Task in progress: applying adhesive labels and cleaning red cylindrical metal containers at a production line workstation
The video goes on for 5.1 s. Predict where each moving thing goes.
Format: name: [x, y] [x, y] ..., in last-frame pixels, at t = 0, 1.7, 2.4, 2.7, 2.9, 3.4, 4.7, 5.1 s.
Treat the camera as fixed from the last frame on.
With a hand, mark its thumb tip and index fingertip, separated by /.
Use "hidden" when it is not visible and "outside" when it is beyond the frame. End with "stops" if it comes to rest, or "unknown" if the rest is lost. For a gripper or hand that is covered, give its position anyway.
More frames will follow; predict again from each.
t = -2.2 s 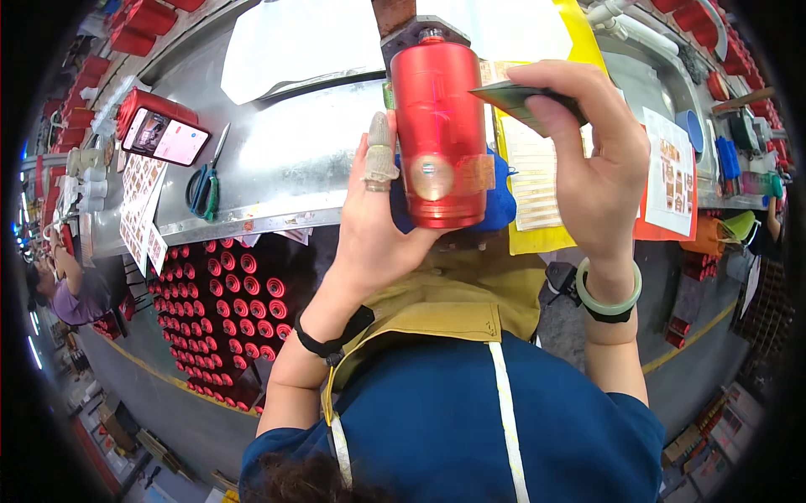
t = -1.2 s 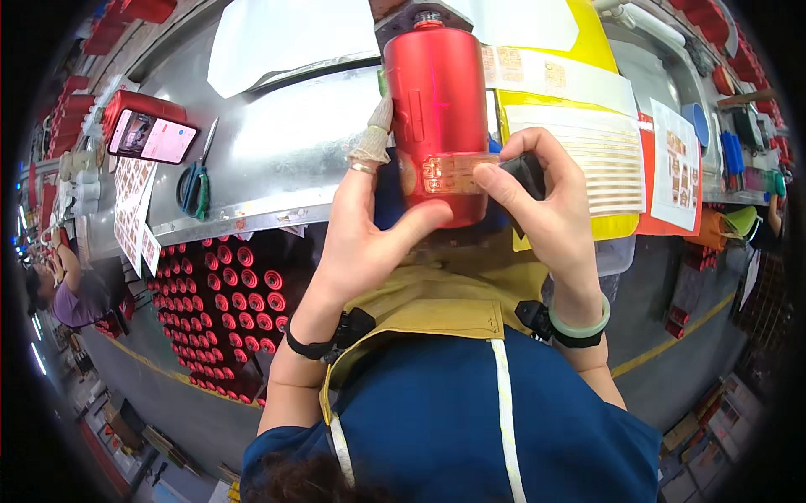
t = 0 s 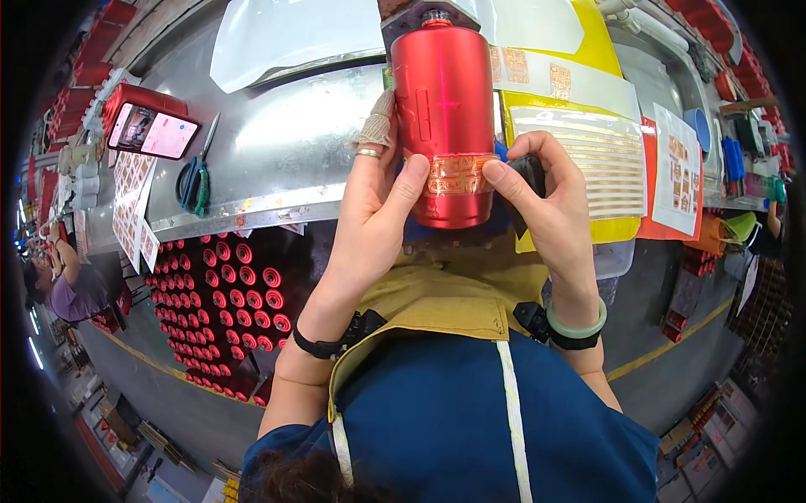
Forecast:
dark green scraper card: [526, 182] [524, 177] [485, 192] [538, 180] [532, 169] [553, 157] [504, 194] [498, 196]
left hand: [437, 166]/[395, 93] [442, 161]/[397, 97] [437, 162]/[389, 96] [459, 213]/[428, 127] [469, 238]/[445, 153] [445, 211]/[401, 131] [406, 171]/[391, 100] [418, 180]/[386, 105]
right hand: [485, 165]/[506, 163] [482, 168]/[502, 161] [490, 180]/[498, 151] [533, 161]/[541, 141] [532, 155]/[542, 132] [541, 158]/[541, 131] [451, 209]/[493, 105] [449, 209]/[490, 106]

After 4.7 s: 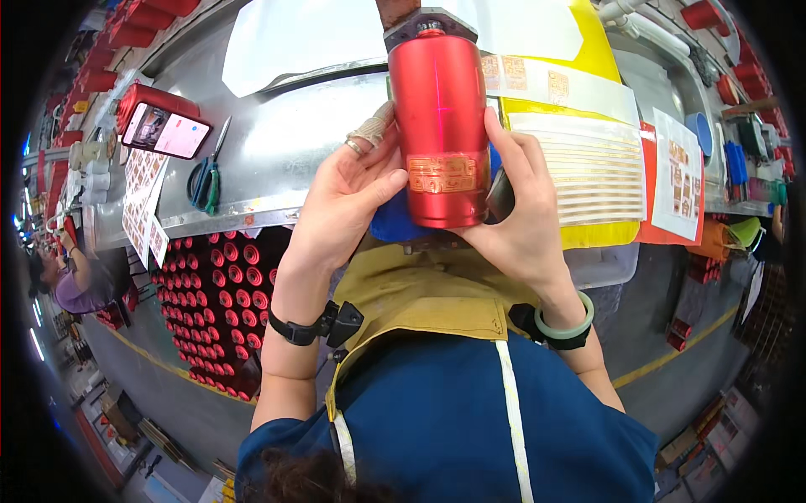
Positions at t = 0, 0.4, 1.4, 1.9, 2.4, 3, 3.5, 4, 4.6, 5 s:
dark green scraper card: [500, 196] [494, 198] [522, 169] stops
left hand: [407, 174]/[393, 107] [417, 183]/[389, 112] [398, 172]/[389, 126] [410, 176]/[391, 125] [411, 176]/[394, 137] [416, 183]/[398, 141] [412, 177]/[393, 127] [409, 173]/[392, 154] [409, 174]/[387, 127] [439, 219]/[413, 148]
right hand: [450, 211]/[489, 111] [448, 211]/[486, 112] [473, 176]/[484, 118] [473, 176]/[484, 119] [474, 175]/[484, 118] [471, 171]/[483, 119] [469, 170]/[482, 118] [456, 180]/[480, 120] stops

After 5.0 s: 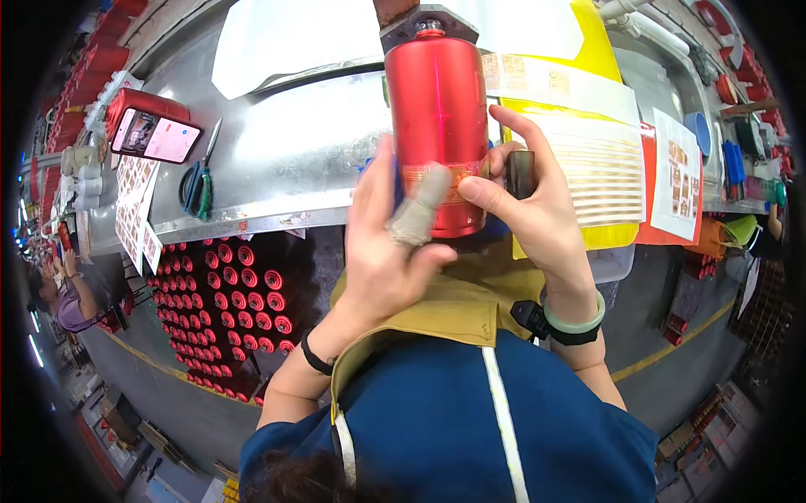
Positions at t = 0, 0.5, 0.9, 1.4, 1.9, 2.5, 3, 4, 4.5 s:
dark green scraper card: [520, 174] [528, 146] [475, 158] [549, 117] [583, 132] [510, 183] [511, 184] [519, 178] [518, 191]
left hand: [438, 224]/[412, 153] [426, 213]/[402, 155] [432, 215]/[403, 149] [446, 211]/[453, 159] [433, 211]/[387, 139] [432, 197]/[388, 121] [436, 203]/[383, 124] [438, 212]/[450, 197] [420, 212]/[414, 193]
right hand: [458, 186]/[486, 118] [519, 155]/[522, 107] [485, 217]/[465, 199] [556, 121]/[550, 93] [600, 136]/[599, 94] [453, 192]/[487, 130] [452, 191]/[483, 130] [483, 170]/[486, 128] [467, 194]/[483, 142]

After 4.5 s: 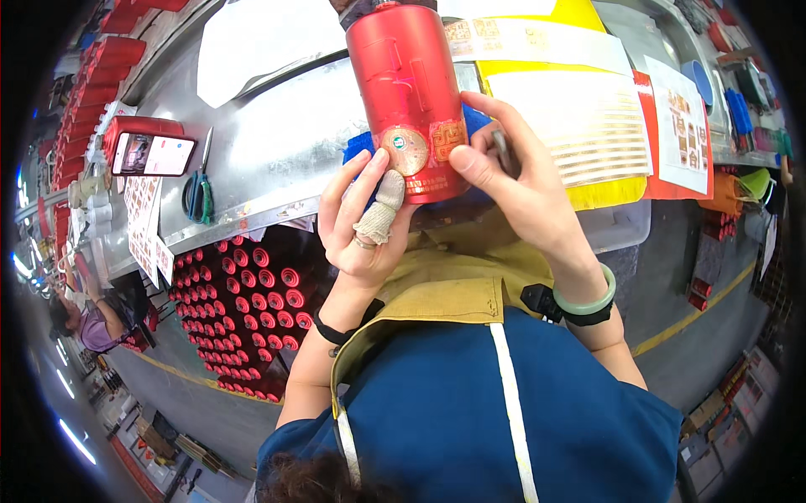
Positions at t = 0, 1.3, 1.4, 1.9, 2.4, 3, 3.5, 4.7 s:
dark green scraper card: [504, 151] [523, 143] [523, 142] [517, 147] [523, 97] [512, 93] [405, 151] [436, 127]
left hand: [409, 186]/[394, 165] [443, 187]/[434, 148] [438, 191]/[435, 157] [444, 180]/[447, 141] [449, 187]/[408, 120] [427, 182]/[412, 145] [436, 179]/[361, 117] [418, 182]/[372, 124]
right hand: [448, 159]/[462, 106] [494, 124]/[472, 107] [493, 125]/[471, 106] [493, 131]/[492, 95] [531, 93]/[540, 36] [521, 97]/[523, 57] [447, 155]/[418, 135] [465, 169]/[440, 165]

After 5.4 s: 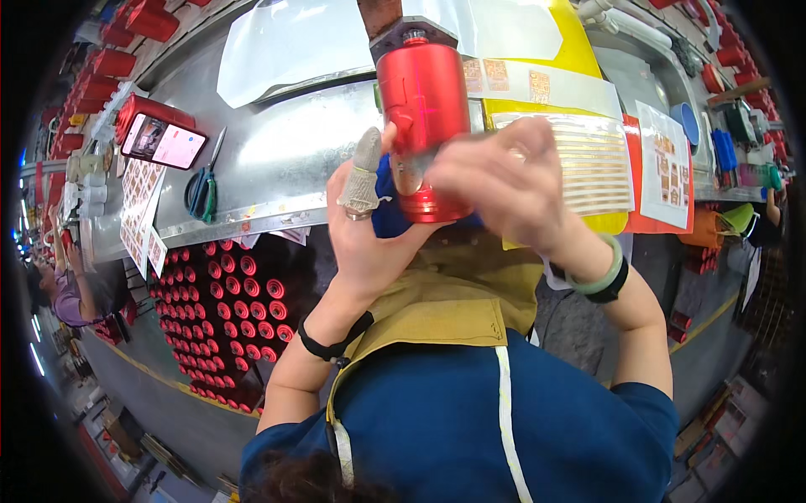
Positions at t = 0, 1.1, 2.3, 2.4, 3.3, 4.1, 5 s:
dark green scraper card: [428, 161] [516, 98] [446, 115] [440, 131] [533, 139] [445, 205] [424, 204]
left hand: [435, 204]/[382, 133] [430, 198]/[459, 160] [426, 207]/[391, 134] [426, 207]/[390, 134] [426, 211]/[404, 157] [416, 211]/[403, 161] [425, 206]/[387, 146]
right hand: [463, 186]/[445, 177] [513, 97]/[521, 77] [465, 144]/[460, 120] [460, 170]/[448, 152] [532, 136]/[542, 117] [483, 209]/[461, 190] [448, 208]/[428, 188]

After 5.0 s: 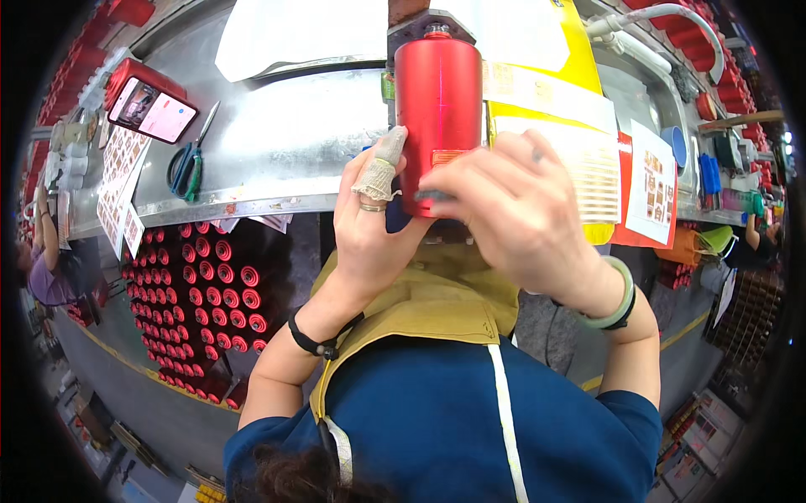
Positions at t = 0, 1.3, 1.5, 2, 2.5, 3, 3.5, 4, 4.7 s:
dark green scraper card: [435, 196] [444, 164] [447, 157] [425, 185] [464, 98] [460, 136] [406, 205] [549, 107] [455, 149]
left hand: [424, 200]/[399, 135] [430, 200]/[394, 129] [422, 202]/[399, 138] [418, 203]/[397, 142] [420, 214]/[386, 136] [426, 204]/[422, 142] [416, 200]/[397, 129] [431, 210]/[429, 153] [436, 202]/[407, 136]
right hand: [457, 203]/[442, 180] [453, 170]/[450, 142] [457, 164]/[455, 138] [459, 196]/[444, 184] [475, 119]/[468, 105] [490, 161]/[481, 150] [456, 192]/[439, 173] [545, 104]/[560, 85] [481, 181]/[470, 166]

